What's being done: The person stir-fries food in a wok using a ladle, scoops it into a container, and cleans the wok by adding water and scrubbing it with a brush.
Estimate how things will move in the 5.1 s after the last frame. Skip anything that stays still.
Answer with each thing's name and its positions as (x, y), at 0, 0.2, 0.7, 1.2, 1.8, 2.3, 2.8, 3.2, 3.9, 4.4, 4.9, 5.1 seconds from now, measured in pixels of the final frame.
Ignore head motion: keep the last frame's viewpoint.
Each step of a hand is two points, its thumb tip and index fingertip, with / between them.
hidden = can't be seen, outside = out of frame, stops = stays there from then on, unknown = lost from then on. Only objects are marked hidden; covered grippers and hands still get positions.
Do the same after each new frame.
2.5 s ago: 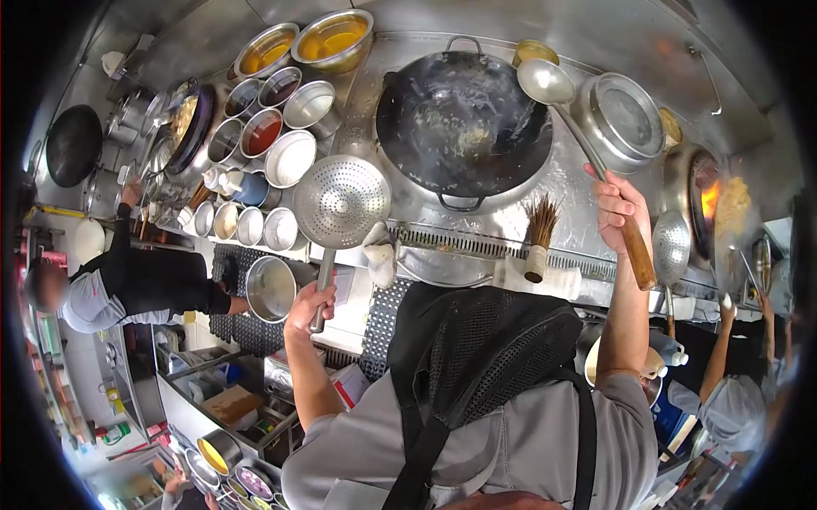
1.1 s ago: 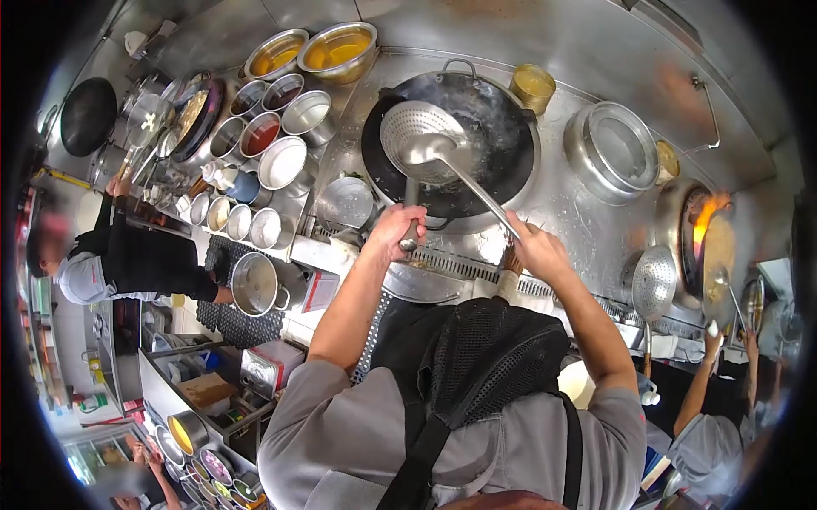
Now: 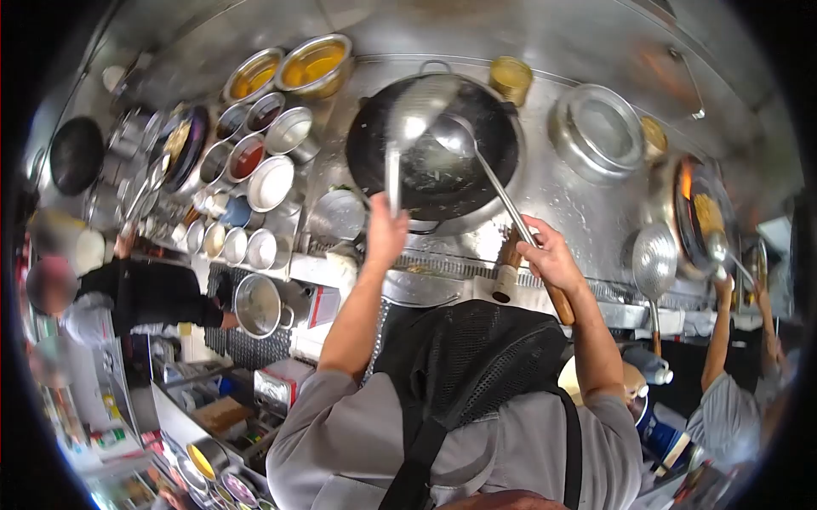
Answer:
perforated steel skimmer: (420, 112) (330, 132) (318, 215) (333, 212) stops
steel ladle with wooden handle: (500, 195) (570, 182) (625, 172) (603, 165) (411, 190) (319, 194) (342, 197) (345, 203) (353, 204) (359, 195) (379, 208) (376, 208)
bamboo wok brush: (508, 261) (508, 261) (508, 261) (508, 261) (508, 261) (502, 252) (495, 150) (436, 137) (430, 165) (447, 152) (451, 116) (425, 156)
left hand: (402, 214)/(386, 198) (348, 232)/(336, 225) (307, 294)/(314, 288) (302, 258)/(300, 259) (457, 268)/(457, 239) (285, 236)/(273, 227) (319, 250)/(314, 233) (324, 251)/(322, 236) (324, 252)/(324, 236) (331, 255)/(326, 230) (343, 260)/(343, 248) (342, 257)/(340, 242)
right hand: (521, 245)/(521, 219) (571, 227)/(580, 204) (619, 182)/(623, 180) (613, 176)/(607, 176) (427, 193)/(417, 198) (490, 266)/(510, 250) (496, 158)/(490, 160) (455, 160)/(458, 133) (455, 174)/(460, 148) (468, 171)/(471, 147) (464, 142)/(472, 122) (459, 167)/(462, 143)

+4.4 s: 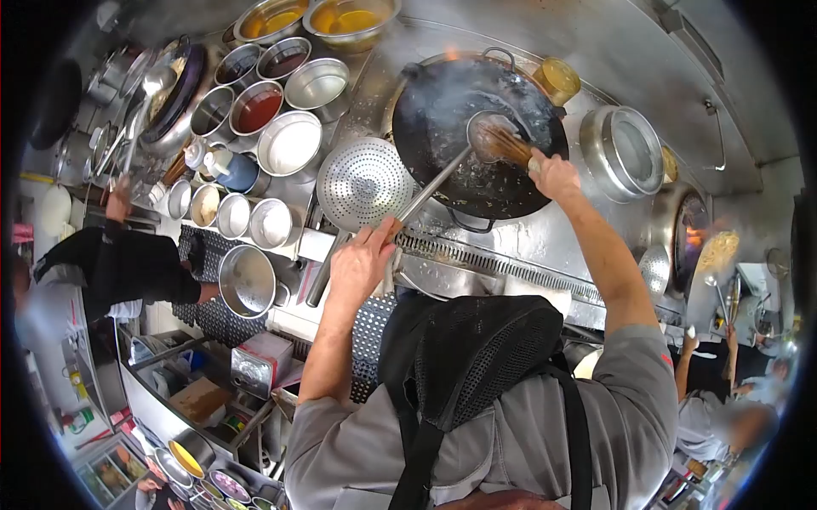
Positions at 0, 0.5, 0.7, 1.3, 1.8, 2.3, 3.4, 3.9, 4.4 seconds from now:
steel ladle with wooden handle: (437, 184) (455, 201) (452, 201) (456, 183) (458, 182) (461, 175) (441, 199) (446, 201) (440, 195)
bamboo wok brush: (513, 149) (529, 115) (496, 150) (537, 133) (505, 157) (548, 122) (530, 117) (499, 131) (517, 144)
left hand: (392, 249)/(390, 219) (411, 257)/(403, 241) (409, 254)/(401, 234) (410, 249)/(406, 220) (418, 249)/(413, 221) (425, 247)/(418, 222) (396, 253)/(423, 261) (398, 252)/(417, 260) (395, 259)/(399, 260)
right hand: (529, 173)/(534, 149) (533, 144)/(541, 125) (526, 169)/(530, 144) (548, 160)/(552, 139) (524, 178)/(522, 168) (552, 157)/(568, 137) (539, 154)/(550, 130) (526, 161)/(529, 134) (535, 163)/(535, 140)

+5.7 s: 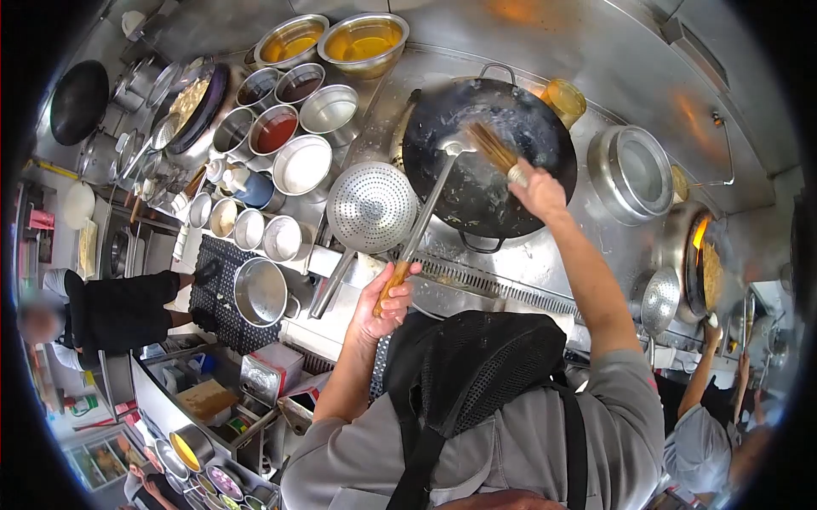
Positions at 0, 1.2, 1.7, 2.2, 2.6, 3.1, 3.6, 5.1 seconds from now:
steel ladle with wooden handle: (425, 214) (435, 223) (436, 230) (438, 223) (443, 229) (437, 231) (433, 227) (448, 224)
bamboo wok brush: (498, 154) (483, 150) (514, 132) (498, 148) (496, 149) (546, 117) (513, 157) (585, 132)
left hand: (388, 265)/(417, 268) (403, 271)/(426, 277) (407, 282)/(421, 287) (408, 276)/(425, 281) (414, 296)/(417, 295) (389, 278)/(400, 279) (390, 282)/(413, 285) (412, 293)/(406, 274)
right hand: (518, 184)/(530, 163) (512, 171)/(516, 143) (525, 165)/(535, 148) (518, 187)/(527, 163) (525, 179)/(530, 155) (566, 153)/(578, 129) (531, 179)/(540, 163) (604, 177)/(620, 151)

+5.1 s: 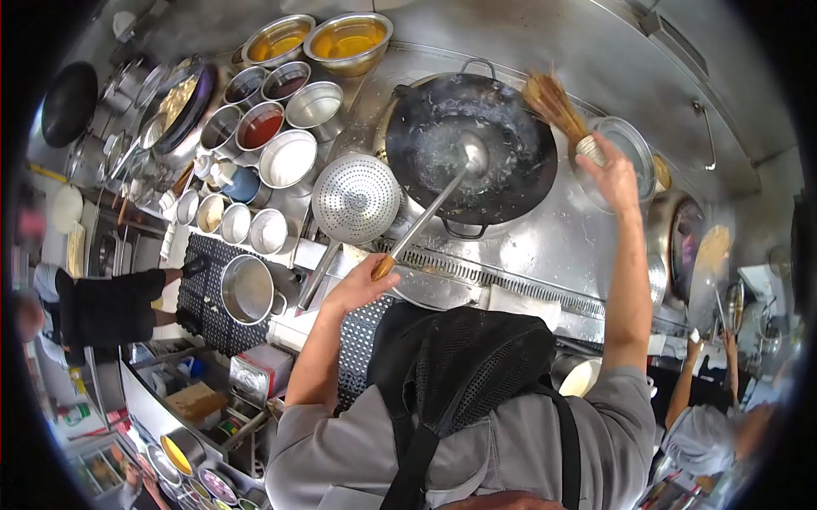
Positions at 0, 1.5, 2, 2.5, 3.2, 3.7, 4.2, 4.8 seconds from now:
steel ladle with wooden handle: (430, 212) (552, 278) stops
bamboo wok brush: (562, 116) (580, 275) (489, 176) (504, 173) (473, 146) (506, 165) (420, 143) (478, 153)
folded white cloth: (350, 259) (350, 259) (372, 272) (345, 271) (398, 267) (453, 240) (448, 241) (435, 254)
left hand: (396, 277)/(391, 260) (417, 287)/(414, 278) (372, 275)/(357, 261) (332, 257)/(350, 248) (388, 243)/(410, 249) (459, 227)/(452, 220) (449, 223)/(443, 220) (424, 229)/(430, 236)
right hand: (582, 158)/(596, 133) (580, 309)/(590, 292) (492, 180)/(497, 176) (510, 181)/(517, 178) (488, 167)/(493, 165) (520, 176)/(524, 169) (435, 162)/(441, 154) (494, 174)/(496, 166)

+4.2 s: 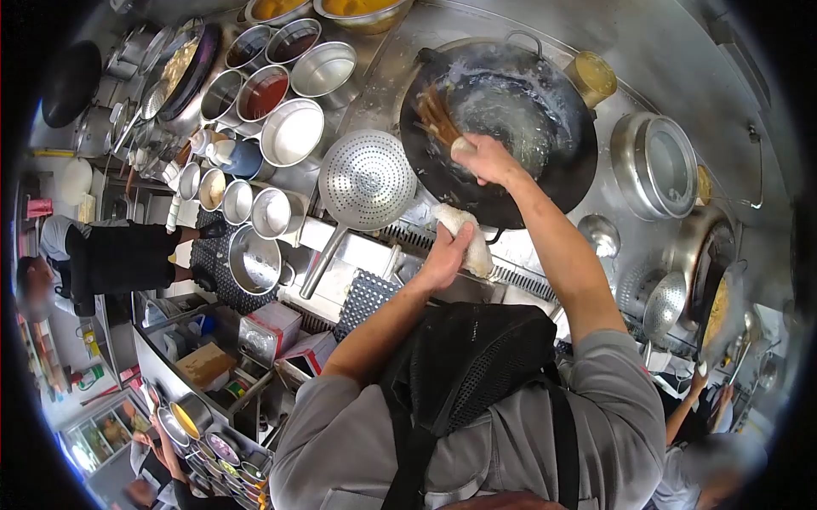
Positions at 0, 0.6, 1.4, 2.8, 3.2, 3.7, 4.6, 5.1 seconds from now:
bamboo wok brush: (444, 125) (512, 142) (443, 138) (442, 148) (541, 173) (543, 182) (538, 184) (540, 177)
folded white cloth: (466, 238) (449, 256) (465, 237) stops
left hand: (469, 225)/(463, 215) (440, 234)/(446, 236) (473, 229)/(464, 218) (473, 231)/(457, 220) stops
right hand: (460, 152)/(468, 139) (527, 170)/(532, 160) (455, 165)/(466, 153) (459, 175)/(463, 158) (562, 190)/(564, 178) (559, 199)/(564, 186) (560, 197)/(560, 183) (556, 196)/(560, 179)

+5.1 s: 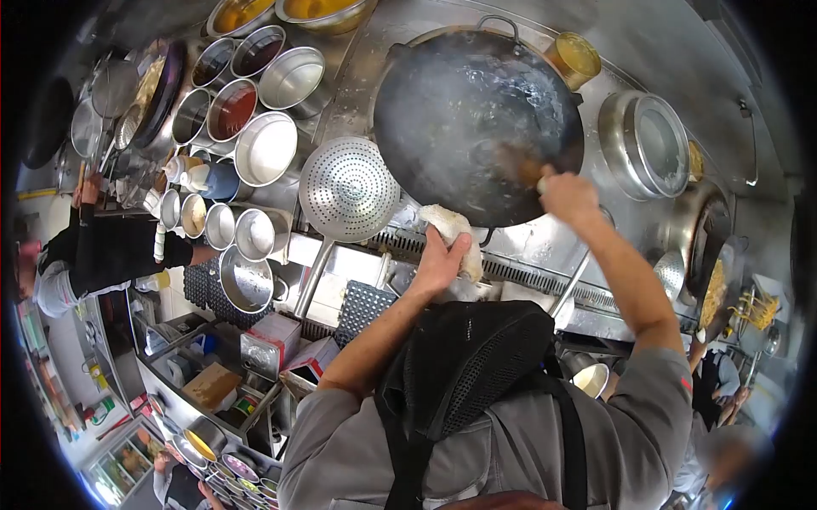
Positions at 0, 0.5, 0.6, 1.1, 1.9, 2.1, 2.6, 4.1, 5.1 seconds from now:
bamboo wok brush: (529, 171) (430, 152) (443, 183) (586, 229) (555, 291) (553, 303) (606, 201) (641, 280) (582, 274)
black two-handled wok: (479, 129) (478, 129) (480, 128) (483, 130) (490, 153) (491, 160) (518, 166) (493, 144) (504, 152)
folded white cloth: (454, 238) (454, 239) (454, 238) (456, 236) (443, 249) (446, 262) (474, 288) (448, 237) (451, 238)
left hand: (465, 236)/(444, 225) (466, 236)/(448, 224) (466, 235)/(450, 224) (466, 224)/(467, 219) (452, 241)/(450, 229) (455, 256)/(451, 240) (482, 285)/(474, 267) (457, 222)/(456, 216) (461, 225)/(462, 222)
right hand: (548, 190)/(550, 171) (439, 176)/(446, 156) (469, 210)/(469, 188) (570, 266)/(592, 250) (537, 322)/(557, 308) (538, 327)/(550, 313) (607, 239)/(590, 210) (599, 320)/(635, 304) (555, 308)/(581, 292)

